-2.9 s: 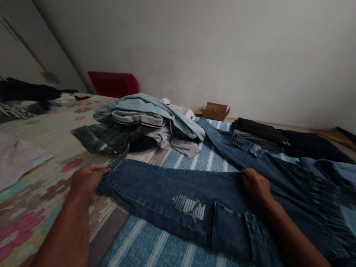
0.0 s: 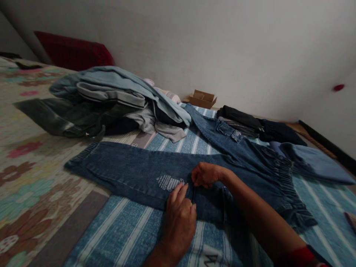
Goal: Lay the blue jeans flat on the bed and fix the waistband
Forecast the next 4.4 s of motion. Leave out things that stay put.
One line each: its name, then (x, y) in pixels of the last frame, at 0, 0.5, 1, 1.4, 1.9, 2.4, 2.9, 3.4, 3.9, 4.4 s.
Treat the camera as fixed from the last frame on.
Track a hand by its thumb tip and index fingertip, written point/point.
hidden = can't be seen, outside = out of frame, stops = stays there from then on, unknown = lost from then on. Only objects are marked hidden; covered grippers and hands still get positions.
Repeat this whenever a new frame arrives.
blue cargo jeans: (214, 165) (213, 167) (216, 172) (217, 173) (217, 171) (216, 168) (215, 168) (213, 167) stops
left hand: (190, 203)/(194, 210) (192, 204)/(193, 212) (191, 205)/(201, 201) (193, 220)/(204, 206) (199, 187)/(202, 187) (198, 181)/(199, 180) (198, 181)/(199, 179) (199, 181)/(198, 180) (199, 185)/(201, 182) (194, 192)/(202, 182)
right hand: (197, 186)/(196, 187) (195, 185)/(198, 184) (200, 194)/(201, 193) (209, 211)/(203, 209) (216, 188)/(213, 186) (234, 197)/(221, 177) (230, 190)/(224, 184) (205, 186)/(202, 184) (204, 192)/(199, 192) (208, 192)/(201, 193)

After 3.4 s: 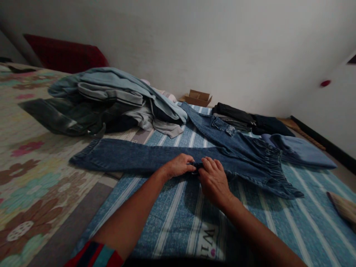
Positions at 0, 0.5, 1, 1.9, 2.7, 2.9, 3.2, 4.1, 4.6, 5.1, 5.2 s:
left hand: (195, 170)/(195, 170) (195, 173)/(197, 171) (191, 180)/(198, 171) (195, 165)/(193, 165) (195, 169)/(196, 170) (195, 168)/(196, 169) (196, 165)/(198, 167) (196, 166)/(198, 167) (197, 162)/(198, 161) stops
right hand: (201, 175)/(198, 174) (200, 179)/(196, 180) (204, 179)/(198, 180) (199, 179)/(193, 179) (195, 174)/(200, 174) (199, 170)/(200, 174) (201, 169)/(198, 174) stops

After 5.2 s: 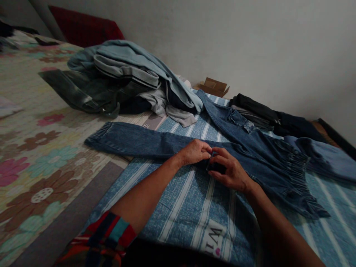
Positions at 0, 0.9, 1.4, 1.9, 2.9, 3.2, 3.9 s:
left hand: (209, 157)/(214, 156) (209, 156)/(212, 155) (208, 157)/(209, 153) (207, 162)/(210, 163) (209, 149)/(210, 152) stops
right hand: (211, 173)/(209, 166) (210, 159)/(213, 161) (207, 160)/(208, 155) (206, 165)/(209, 157) (216, 165)/(212, 169) (212, 162)/(211, 163) (215, 165)/(209, 162)

